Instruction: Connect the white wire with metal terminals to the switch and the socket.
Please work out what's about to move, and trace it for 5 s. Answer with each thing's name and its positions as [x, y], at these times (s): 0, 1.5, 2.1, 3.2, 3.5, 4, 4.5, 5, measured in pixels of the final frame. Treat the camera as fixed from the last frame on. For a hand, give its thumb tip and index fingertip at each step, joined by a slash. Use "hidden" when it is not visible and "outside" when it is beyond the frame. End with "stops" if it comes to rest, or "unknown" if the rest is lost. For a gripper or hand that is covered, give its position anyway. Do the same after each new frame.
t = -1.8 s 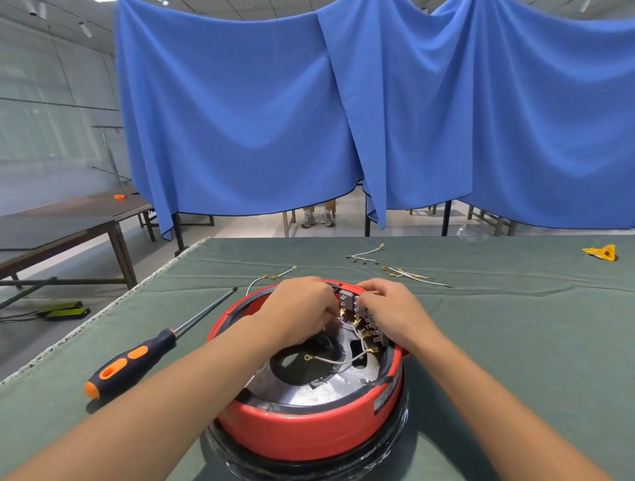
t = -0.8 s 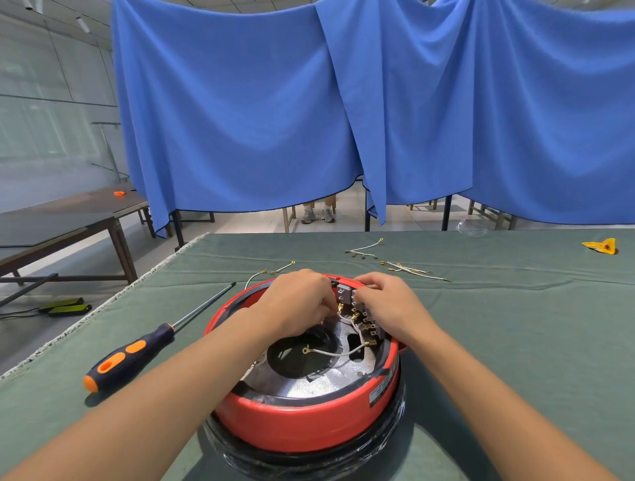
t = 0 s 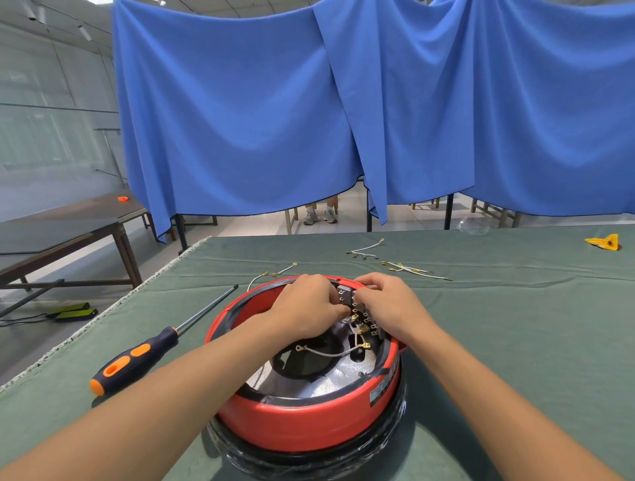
left hand: [345, 306]/[333, 319] [343, 303]/[332, 311] [333, 301]/[333, 308] [339, 300]/[337, 311] [326, 294]/[327, 301] [335, 304]/[334, 307] [350, 308]/[348, 309] [342, 305]/[343, 307]
right hand: [354, 294]/[345, 288] [361, 290]/[347, 298] [361, 289]/[349, 300] stops

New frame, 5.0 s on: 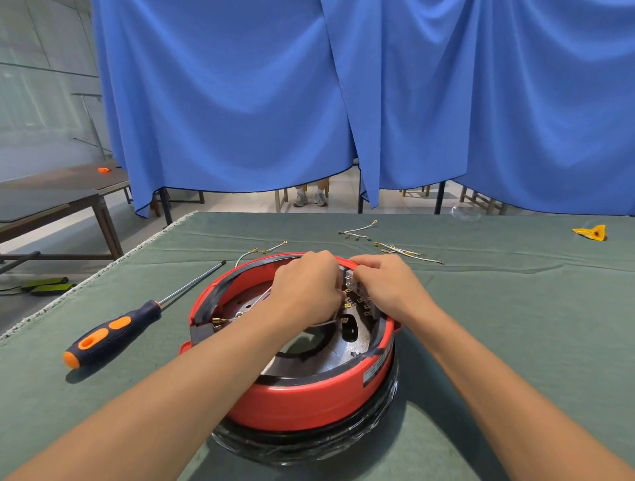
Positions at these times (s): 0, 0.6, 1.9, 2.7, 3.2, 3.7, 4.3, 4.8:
white wire with metal terminals: [323, 323] [323, 327] [324, 325] [324, 329] [330, 329] [337, 327] [329, 325] [330, 326]
left hand: [335, 283]/[335, 285] [339, 283]/[338, 287] [341, 284]/[335, 300] [343, 285]/[336, 300] [346, 282]/[338, 298] [357, 297]/[353, 299] [348, 295]/[349, 297] [352, 293]/[348, 295]

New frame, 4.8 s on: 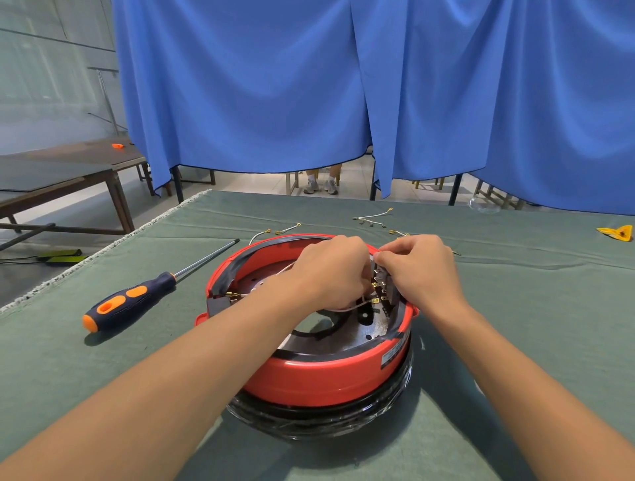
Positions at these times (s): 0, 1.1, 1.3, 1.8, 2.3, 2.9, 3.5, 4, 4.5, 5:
white wire with metal terminals: [343, 309] [341, 307] [341, 309] [344, 311] [346, 311] [346, 311] [360, 301] hidden hidden hidden
left hand: [368, 278]/[363, 279] [364, 281]/[362, 285] [367, 281]/[365, 284] [365, 278]/[362, 287] [365, 276]/[355, 282] [366, 277]/[365, 281] [365, 281]/[364, 290] [375, 289]/[373, 294] [373, 297]/[373, 297] [373, 294]/[368, 296]
right hand: [379, 253]/[369, 257] [379, 252]/[369, 257] [379, 252]/[369, 256] [379, 252]/[370, 256] [378, 249]/[372, 252] [373, 250]/[391, 268] [374, 251]/[390, 270] [374, 251]/[390, 268] stops

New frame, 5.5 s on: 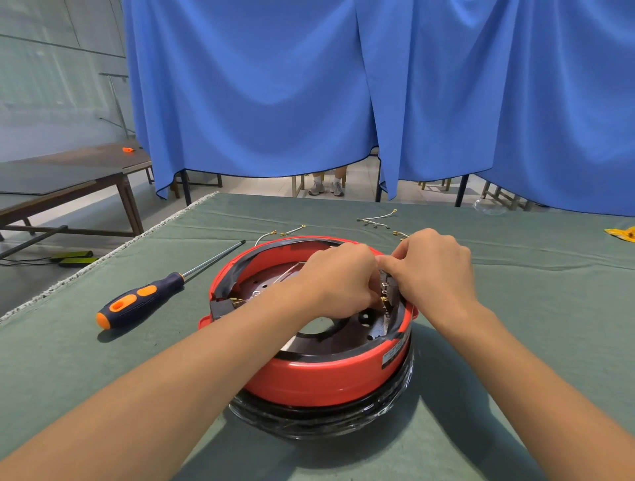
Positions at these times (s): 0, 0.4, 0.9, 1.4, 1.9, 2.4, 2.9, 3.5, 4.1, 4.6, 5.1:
white wire with metal terminals: hidden hidden hidden [435, 243] [425, 238] [411, 241] [421, 282] [437, 291] [428, 270] [408, 266] [329, 254]
white wire with metal terminals: hidden hidden hidden [414, 236] [414, 236] [406, 244] [413, 276] [428, 300] stops
left hand: [376, 295]/[371, 301] [376, 294]/[372, 301] [357, 266]/[350, 284] [354, 252]/[368, 241] [372, 243]/[387, 242] [364, 252]/[387, 239] [360, 255]/[384, 241] [361, 262]/[387, 245] [368, 226]/[380, 216] [383, 228]/[386, 239] [348, 221]/[355, 225]
right hand: [374, 247]/[392, 262] [375, 246]/[392, 264] [374, 249]/[391, 271] [379, 247]/[392, 274] [430, 256]/[427, 255] [418, 240]/[419, 243] [430, 282]/[425, 285] [436, 273]/[431, 277] [409, 254]/[402, 256] [397, 259]/[393, 261] [391, 246]/[384, 256]

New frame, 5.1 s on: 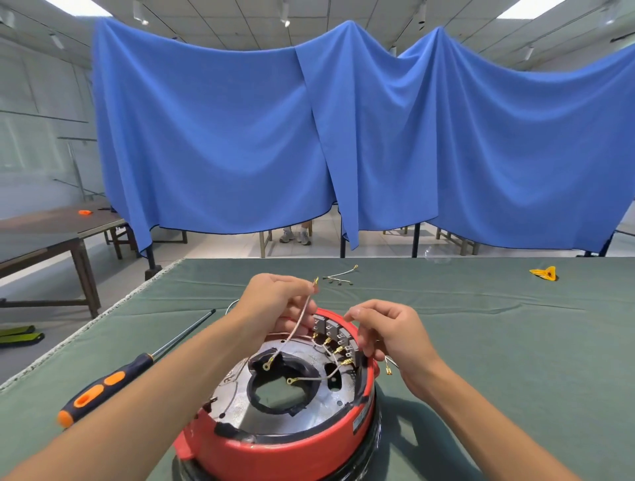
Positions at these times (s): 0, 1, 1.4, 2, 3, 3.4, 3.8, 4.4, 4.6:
white wire with metal terminals: [296, 325] [297, 333] [282, 345] [283, 345] [289, 367] stops
left hand: [311, 292]/[317, 295] [311, 324]/[319, 330] [312, 316]/[319, 327] [310, 323]/[313, 330] [303, 338]/[311, 344] stops
right hand: [349, 312]/[343, 323] [316, 311]/[313, 319] [313, 313]/[316, 317] [325, 304]/[319, 306] [329, 310]/[320, 307] stops

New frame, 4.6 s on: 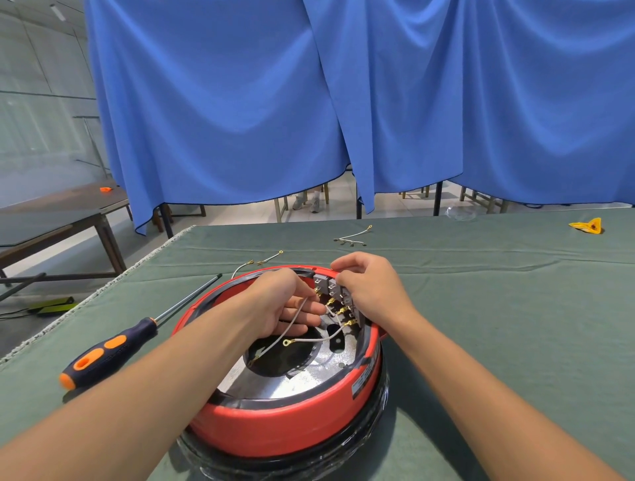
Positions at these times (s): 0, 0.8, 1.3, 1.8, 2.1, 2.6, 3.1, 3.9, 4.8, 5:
white wire with metal terminals: [289, 326] [295, 322] [300, 322] [310, 323] [303, 323] [301, 317] [298, 329] hidden hidden hidden
white wire with metal terminals: hidden hidden hidden hidden hidden hidden hidden [405, 321] [394, 266] [383, 253]
left hand: [310, 297]/[317, 303] [310, 297]/[319, 302] [312, 295]/[320, 301] [312, 295]/[322, 299] [312, 296]/[321, 299] [310, 296]/[321, 300] [315, 288]/[314, 309] [337, 273]/[348, 269] [334, 269]/[343, 277] [332, 259]/[344, 265]
right hand: [337, 273]/[328, 265] [340, 273]/[327, 261] [341, 274]/[327, 262] [341, 274]/[327, 262] [341, 272]/[324, 261] [341, 274]/[328, 269] [340, 278]/[331, 269] [387, 318]/[400, 318] [385, 253]/[388, 259] [380, 243]/[381, 250]

